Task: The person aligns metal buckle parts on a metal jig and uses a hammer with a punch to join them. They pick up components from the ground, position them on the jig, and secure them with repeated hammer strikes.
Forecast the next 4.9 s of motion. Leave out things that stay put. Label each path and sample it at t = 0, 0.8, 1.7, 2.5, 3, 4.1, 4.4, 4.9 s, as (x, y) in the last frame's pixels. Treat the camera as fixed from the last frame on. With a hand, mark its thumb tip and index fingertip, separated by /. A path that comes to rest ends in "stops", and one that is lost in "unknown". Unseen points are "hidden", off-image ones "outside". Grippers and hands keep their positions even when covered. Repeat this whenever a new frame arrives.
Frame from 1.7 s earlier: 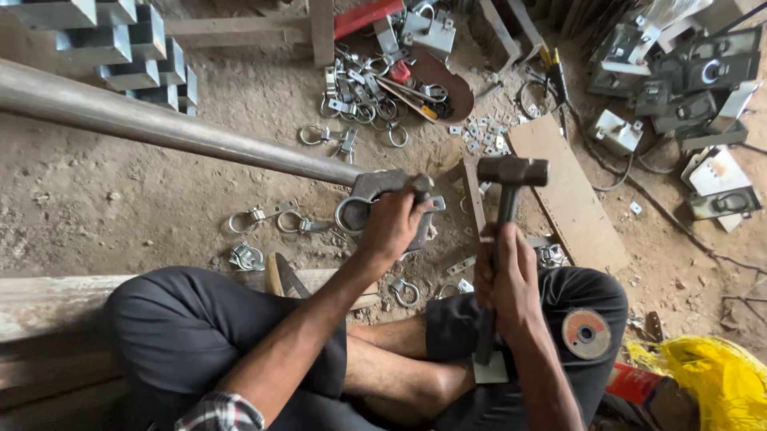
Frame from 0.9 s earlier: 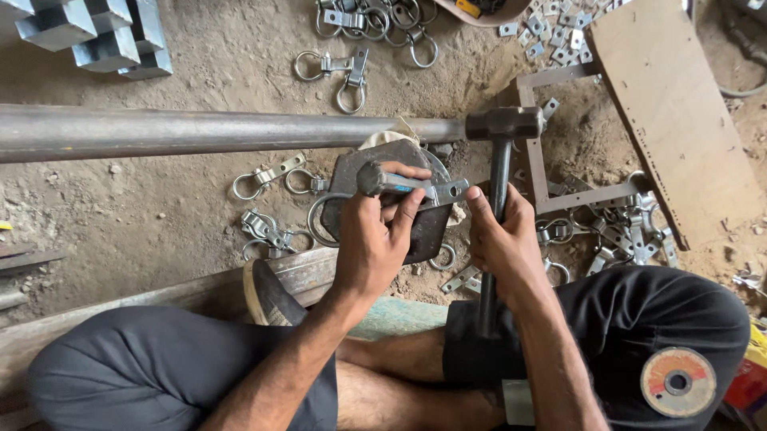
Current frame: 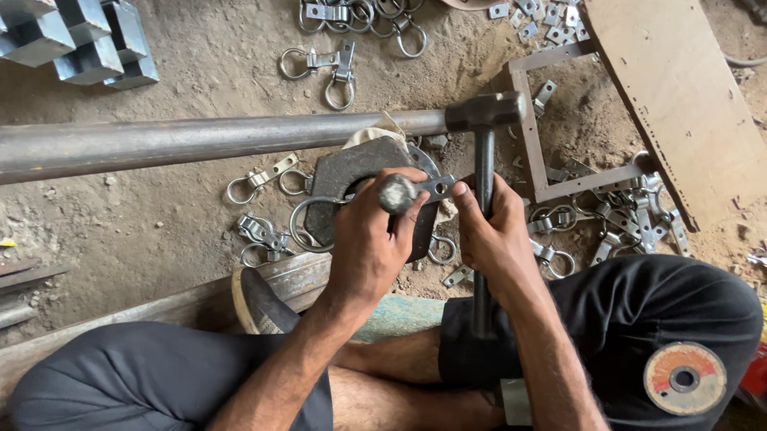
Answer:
dark steel hammer: (484, 171) (506, 276) (519, 289) (513, 193) (503, 178) (525, 190) (488, 306) (508, 281)
steel punch with blue marking: (400, 194) (413, 212) (430, 204) (373, 206) (385, 209) (414, 219) (433, 213) (427, 211)
metal buckle strap with ring: (383, 204) (371, 241) (377, 233) (380, 227) (388, 205) (375, 214) (368, 227) (374, 224)
left hand: (427, 198)/(420, 179) (429, 217)/(421, 200) (438, 214)/(428, 183) (403, 213)/(396, 198) (418, 208)/(409, 194) (430, 222)/(428, 205) (437, 227)/(430, 188) (435, 223)/(452, 195)
right hand: (457, 184)/(464, 202) (497, 288)/(476, 297) (515, 335)/(523, 333) (481, 202)/(492, 225) (465, 197)/(471, 202) (523, 211)/(497, 233) (477, 335)/(490, 326) (500, 323)/(512, 309)

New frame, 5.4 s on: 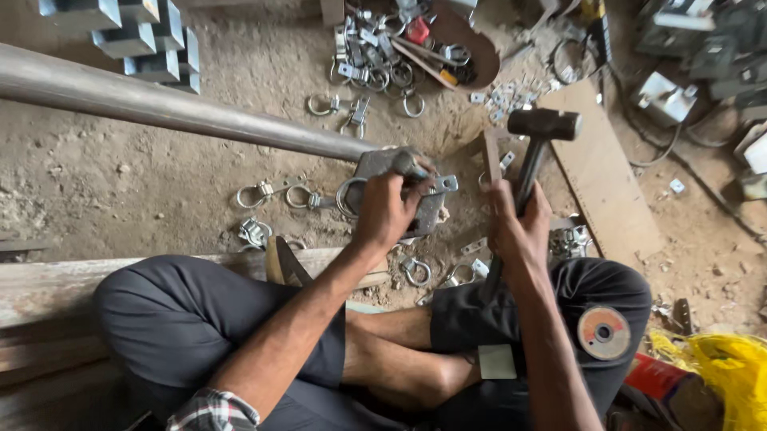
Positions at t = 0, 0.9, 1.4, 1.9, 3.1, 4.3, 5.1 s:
dark steel hammer: (527, 174) (488, 161) (486, 164) (514, 210) (495, 171) (548, 177) (756, 336)
steel punch with blue marking: (411, 169) (408, 161) (420, 170) (439, 172) (411, 178) (434, 189) (454, 191)
metal buckle strap with ring: (401, 193) (405, 177) (400, 180) (397, 192) (411, 182) (403, 183) (396, 200)
left hand: (433, 179)/(428, 168) (432, 165)/(428, 157) (439, 175)/(435, 161) (444, 179)/(441, 157) (435, 183)/(433, 174) (441, 192)/(449, 179) (446, 192)/(452, 173)
right hand: (498, 184)/(497, 193) (453, 171)/(464, 180) (458, 170)/(469, 188) (508, 233)/(502, 248) (469, 181)/(476, 196) (536, 187)/(514, 192) (520, 267)/(507, 279)

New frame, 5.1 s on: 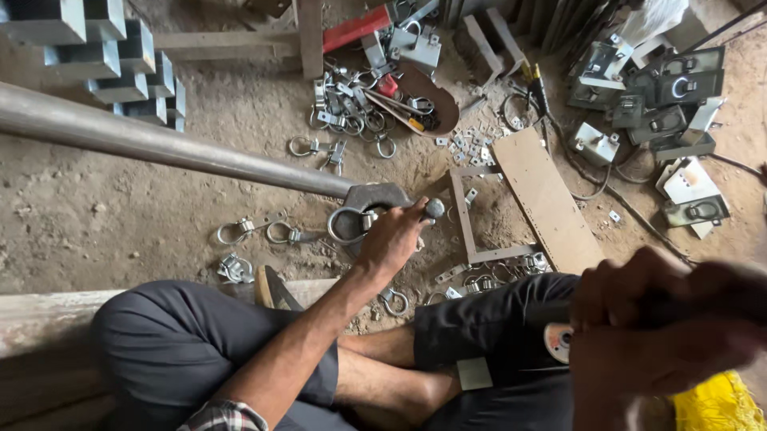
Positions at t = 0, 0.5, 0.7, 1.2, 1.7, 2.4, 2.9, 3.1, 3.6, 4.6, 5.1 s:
dark steel hammer: (671, 314) (492, 214) (488, 190) (453, 186) (451, 184) (455, 179) (488, 209) (587, 216) (498, 226) (458, 188) (457, 187)
steel punch with blue marking: (430, 211) (409, 201) (384, 185) (394, 181) (391, 180) (409, 180) (424, 189) (427, 198) (428, 194) (399, 191) (409, 214)
metal buckle strap with ring: (379, 219) (376, 213) (387, 211) (386, 201) (388, 197) (392, 192) (383, 205) (382, 215) (378, 218) (388, 198) (382, 198)
left hand: (424, 212)/(429, 195) (416, 209)/(417, 206) (405, 193)/(401, 185) (417, 187)/(414, 181) (412, 185)/(406, 177) (428, 183)/(425, 172) (424, 200)/(422, 169) (424, 198)/(425, 177) (425, 203)/(423, 181) (420, 193)/(415, 182) (418, 210)/(422, 197)
right hand: (492, 271)/(482, 283) (495, 233)/(477, 252) (483, 197)/(469, 214) (431, 194)/(440, 207) (433, 189)/(434, 205) (435, 187)/(435, 204) (484, 228)/(470, 247) (558, 242)/(529, 255) (500, 247)/(480, 271) (438, 194)/(444, 210) (437, 194)/(441, 211)

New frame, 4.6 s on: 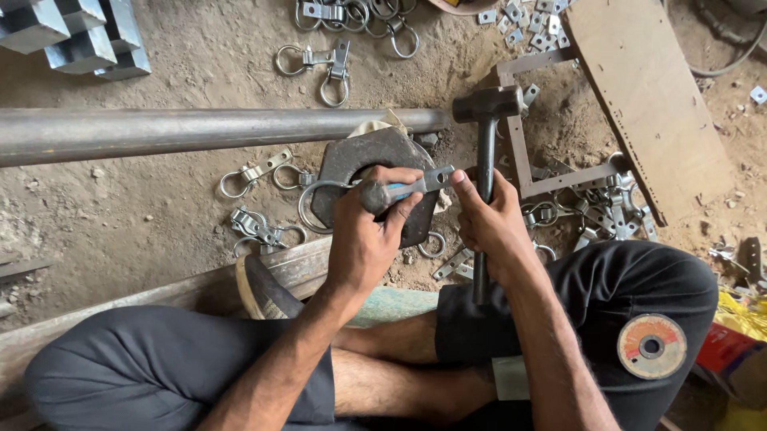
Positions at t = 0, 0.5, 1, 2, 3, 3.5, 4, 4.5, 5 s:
dark steel hammer: (485, 159) (485, 156) (540, 225) (552, 253) (488, 190) (466, 143) (465, 133) stops
steel punch with blue marking: (389, 194) (412, 216) (439, 201) (456, 211) (332, 169) (347, 165) (357, 159) (375, 158) (384, 148)
metal buckle strap with ring: (383, 193) (378, 190) (368, 209) (388, 204) (370, 207) (366, 195) (374, 183) (376, 186) (384, 187)
left hand: (420, 192)/(412, 178) (425, 205)/(427, 191) (431, 213)/(434, 178) (437, 211)/(449, 189) (350, 188)/(353, 178) (380, 173)/(369, 153) (389, 164)/(376, 149) (408, 168)/(401, 153) (418, 160)/(407, 151)
right hand: (456, 174)/(468, 190) (454, 174)/(464, 190) (530, 265)/(501, 269) (550, 294)/(525, 304) (466, 210)/(458, 211) (432, 165)/(448, 180) (433, 156)/(445, 174) (434, 156)/(442, 169) (433, 156)/(438, 166)

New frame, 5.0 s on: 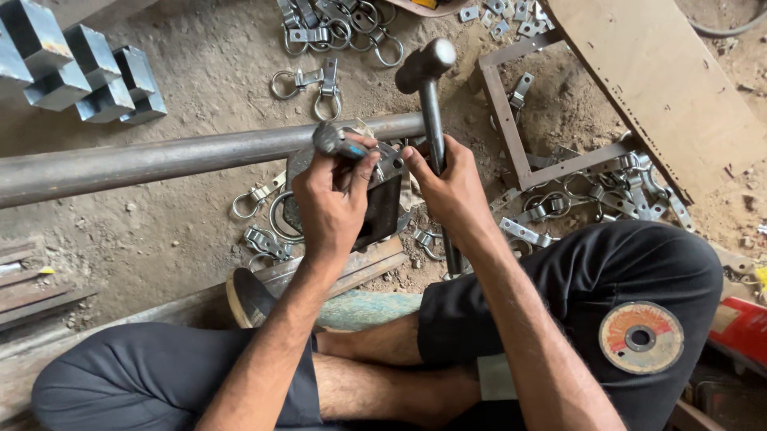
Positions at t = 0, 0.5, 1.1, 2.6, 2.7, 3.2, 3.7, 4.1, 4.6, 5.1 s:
dark steel hammer: (433, 123) (435, 120) (435, 117) (457, 203) (470, 199) (465, 165) (446, 144) (435, 145) (458, 206) (443, 197)
steel punch with blue marking: (343, 145) (333, 163) (333, 160) (388, 158) (379, 154) (308, 177) (329, 162) (345, 157) (383, 174) (396, 168)
metal buckle strap with ring: (354, 183) (357, 182) (360, 180) (352, 207) (350, 202) (329, 220) (342, 197) (347, 195) (338, 219) (360, 221)
left hand: (377, 153)/(367, 145) (371, 162)/(354, 150) (375, 159)/(357, 148) (394, 168)/(390, 160) (390, 165)/(387, 157) (337, 186)/(344, 174) (358, 170)/(356, 160) (372, 170)/(369, 160) (391, 186)/(380, 171) (408, 188)/(398, 172)
right hand: (400, 148)/(414, 158) (406, 148)/(417, 159) (405, 146)/(421, 166) (469, 243)/(462, 281) (487, 234)/(469, 269) (440, 179)/(455, 198) (417, 169)/(434, 186) (416, 167)/(424, 189) (456, 242)/(461, 263) (442, 228)/(447, 252)

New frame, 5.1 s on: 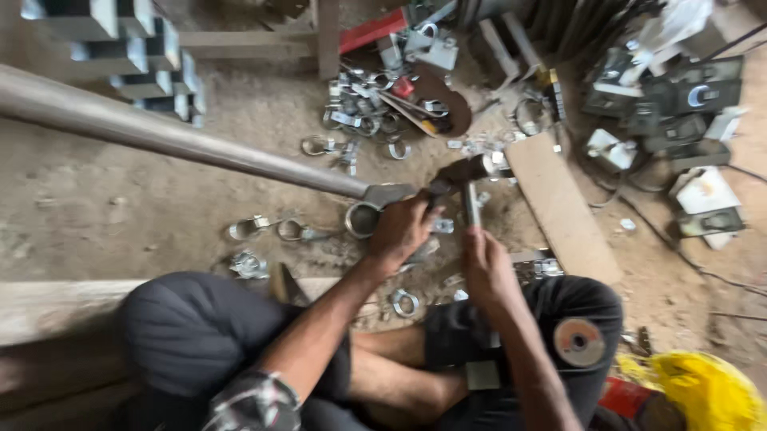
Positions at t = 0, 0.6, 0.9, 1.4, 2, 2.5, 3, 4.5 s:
dark steel hammer: (472, 213) (480, 204) (469, 187) (468, 184) (494, 193) (534, 207) (511, 202) (476, 240)
steel punch with blue marking: (434, 194) (406, 179) (409, 175) (414, 176) (435, 190) (439, 194) (419, 173) hidden
metal buckle strap with ring: (399, 223) (403, 211) (400, 202) (404, 199) (393, 206) (391, 215) (403, 212) (410, 218)
left hand: (440, 208)/(432, 198) (423, 191)/(421, 189) (430, 186)/(423, 182) (434, 186)/(425, 181) (439, 199)/(431, 192) (440, 202)/(433, 196) (432, 184)/(420, 181) (407, 229)/(402, 192)
right hand: (471, 230)/(460, 253) (455, 213)/(458, 225) (444, 199)/(448, 210) (446, 194)/(452, 211) (490, 217)/(477, 236) (515, 252)/(503, 248) (515, 227)/(491, 246) (471, 236)/(467, 252)

